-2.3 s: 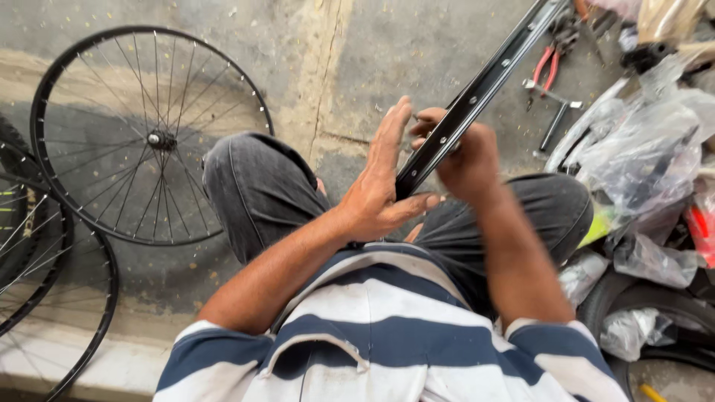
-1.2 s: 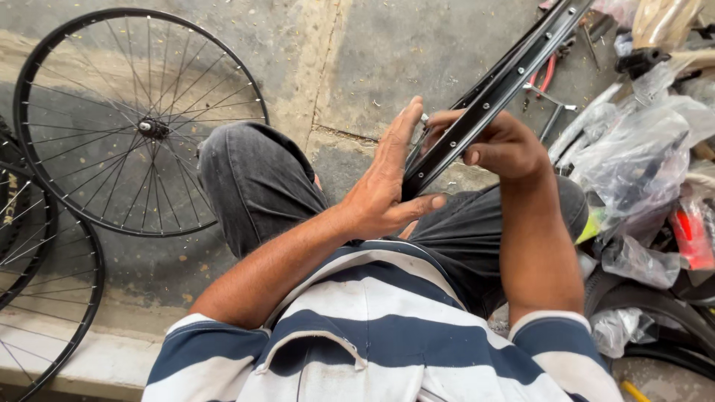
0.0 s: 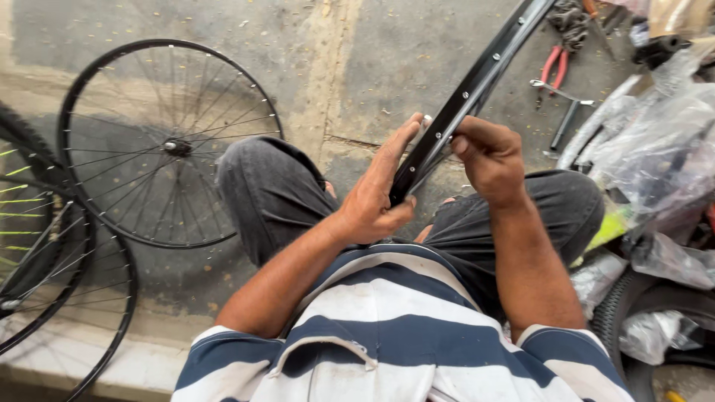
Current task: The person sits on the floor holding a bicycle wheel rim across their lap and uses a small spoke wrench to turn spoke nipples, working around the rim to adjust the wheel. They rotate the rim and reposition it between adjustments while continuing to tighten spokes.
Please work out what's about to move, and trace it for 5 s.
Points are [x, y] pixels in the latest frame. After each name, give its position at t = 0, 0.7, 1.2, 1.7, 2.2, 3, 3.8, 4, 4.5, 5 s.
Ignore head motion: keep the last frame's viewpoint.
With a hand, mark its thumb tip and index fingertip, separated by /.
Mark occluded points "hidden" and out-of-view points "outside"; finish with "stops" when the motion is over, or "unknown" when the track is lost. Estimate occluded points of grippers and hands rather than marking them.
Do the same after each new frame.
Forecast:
black spoked bicycle wheel: [460, 106] [456, 92] [472, 102] [472, 101] [456, 94] [475, 94] [484, 106] [481, 107] [483, 113] [484, 114]
small metal spoke wrench: hidden [443, 144] [450, 144] [458, 143] [459, 144] [462, 147] [475, 153] stops
left hand: [405, 198]/[413, 121] [424, 181]/[406, 107] [433, 193]/[413, 109] [444, 195]/[420, 106] [456, 122]/[468, 42] [433, 193]/[417, 106] [443, 206]/[415, 113] [438, 209]/[416, 116] [441, 214]/[408, 119] [442, 212]/[408, 117]
right hand: [451, 145]/[445, 128] [420, 133]/[435, 126] [451, 143]/[440, 113] [434, 147]/[452, 126] [462, 58]/[468, 38] [441, 133]/[465, 128] [440, 134]/[465, 140] [462, 158]/[472, 129] [435, 151]/[436, 130] [443, 158]/[444, 128]

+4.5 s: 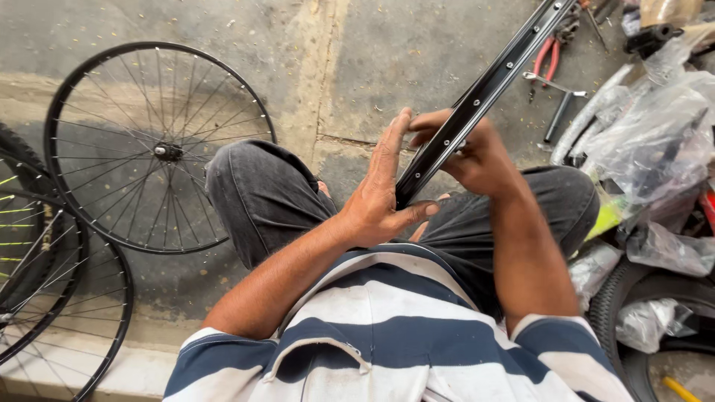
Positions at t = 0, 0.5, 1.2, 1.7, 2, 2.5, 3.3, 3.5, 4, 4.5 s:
black spoked bicycle wheel: [474, 107] [475, 109] [478, 107] [477, 107] [459, 104] [457, 101] [457, 105] [461, 103] [454, 104] [472, 101]
small metal spoke wrench: [461, 146] [464, 146] [468, 146] hidden hidden hidden [453, 151] [448, 154] [434, 152] [458, 155]
left hand: [435, 210]/[399, 115] [436, 208]/[399, 114] [441, 206]/[408, 116] [436, 204]/[400, 115] [430, 201]/[391, 113] [460, 141]/[457, 41] [409, 197]/[402, 110] [412, 198]/[404, 110] [411, 198]/[385, 108] [424, 203]/[396, 107]
right hand: [428, 147]/[428, 126] [436, 154]/[435, 124] [444, 157]/[445, 120] [424, 122]/[434, 109] [437, 147]/[433, 120] [453, 128]/[448, 108] [418, 144]/[434, 129] [418, 146]/[438, 143] [404, 149]/[404, 129] [424, 137]/[448, 148]

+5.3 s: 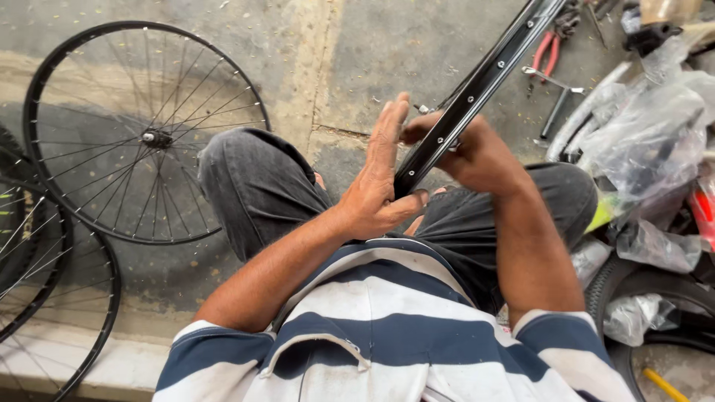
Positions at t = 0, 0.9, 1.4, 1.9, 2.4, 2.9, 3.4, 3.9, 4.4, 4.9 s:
black spoked bicycle wheel: [469, 103] [466, 102] [463, 99] [451, 89] [450, 78] [446, 83] [467, 90] [452, 82] [444, 80] [442, 87]
small metal spoke wrench: [454, 145] [454, 147] [458, 137] [441, 133] [426, 130] [436, 137] [453, 137] [441, 145] hidden hidden
left hand: [417, 196]/[398, 103] [421, 197]/[396, 105] [420, 197]/[392, 104] [442, 129]/[450, 35] [396, 180]/[393, 86] [402, 176]/[392, 79] [419, 182]/[405, 83] [454, 125]/[453, 17] [406, 164]/[400, 75] [415, 166]/[396, 82]
right hand: [421, 148]/[418, 121] [421, 136]/[445, 134] [421, 144]/[427, 118] [438, 129]/[440, 117] [424, 118]/[411, 100] [410, 130]/[433, 124] [432, 148]/[426, 110] [426, 138]/[453, 106] [435, 106]/[423, 84] [416, 120]/[414, 87]

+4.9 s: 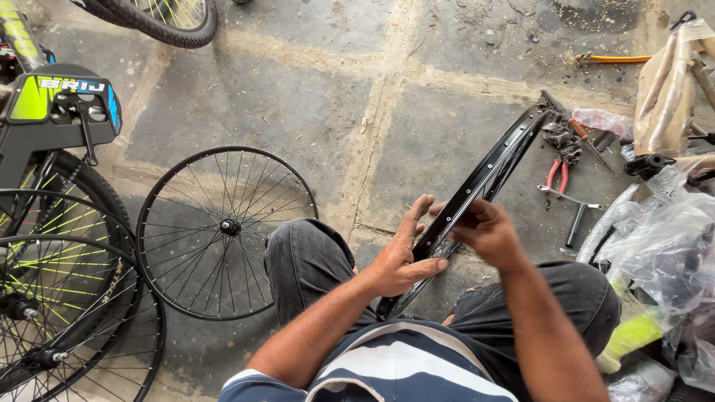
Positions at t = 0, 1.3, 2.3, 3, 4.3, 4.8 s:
black spoked bicycle wheel: [464, 201] [477, 201] [466, 201] [463, 202] [485, 205] [470, 194]
small metal spoke wrench: hidden hidden [453, 236] [450, 242] [478, 249] [476, 247]
left hand: [443, 265]/[426, 196] [447, 278]/[422, 204] [444, 274]/[417, 201] [442, 279]/[416, 208] [462, 286]/[426, 207] [464, 233]/[456, 158]
right hand: [443, 227]/[441, 201] [447, 239]/[458, 227] [444, 242]/[449, 213] [452, 239]/[459, 212] [448, 226]/[472, 239] [467, 226]/[471, 220]

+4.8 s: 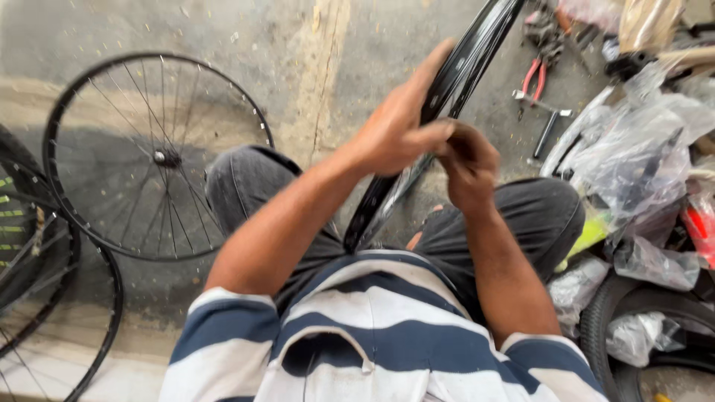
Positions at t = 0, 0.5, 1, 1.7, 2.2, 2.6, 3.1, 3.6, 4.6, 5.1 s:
black spoked bicycle wheel: [445, 103] [442, 103] [448, 110] [450, 119] [455, 116] [451, 118] [447, 104] [442, 108] [444, 121] [461, 122]
small metal spoke wrench: [448, 163] [446, 160] [444, 158] [437, 153] [442, 154] [447, 155] [444, 143] [431, 149] [444, 161] [451, 168]
left hand: [437, 149]/[431, 57] [405, 190]/[394, 106] [410, 197]/[398, 112] [414, 197]/[396, 114] [423, 202]/[397, 115] [427, 196]/[406, 108] [418, 181]/[418, 97] [417, 190]/[399, 113] [425, 204]/[392, 120] [439, 208]/[403, 119]
right hand: [439, 140]/[444, 132] [434, 125]/[420, 114] [419, 154]/[431, 139] [413, 159]/[406, 131] [444, 165]/[423, 139] [417, 156]/[433, 134] [447, 151]/[446, 139] [409, 150]/[416, 129] [404, 152]/[411, 126] [422, 149]/[444, 149]

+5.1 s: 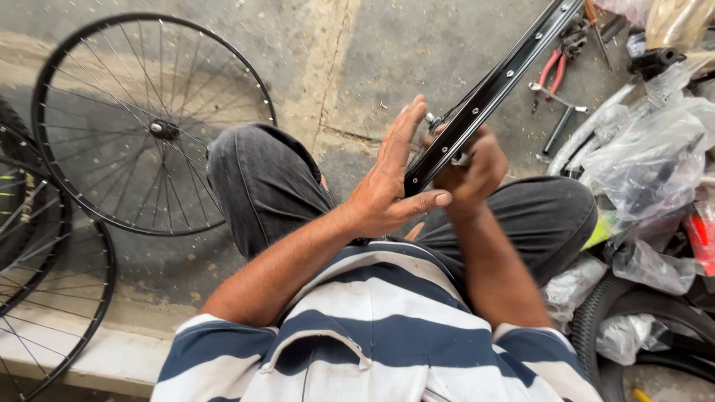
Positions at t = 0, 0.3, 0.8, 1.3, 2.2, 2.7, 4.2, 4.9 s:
small metal spoke wrench: [460, 160] [456, 162] [467, 164] hidden hidden [454, 153] [463, 148] [460, 144]
left hand: [445, 200]/[415, 105] [447, 204]/[421, 108] [452, 205]/[426, 109] [452, 205]/[426, 108] [444, 202]/[414, 105] [445, 196]/[422, 99] [411, 196]/[419, 102] [411, 193]/[407, 94]
right hand: [431, 137]/[455, 139] [454, 170]/[462, 145] [438, 157]/[448, 137] [440, 167]/[432, 134] [447, 156]/[441, 129] [449, 156]/[449, 138] [430, 120]/[460, 135] [422, 127]/[451, 98]

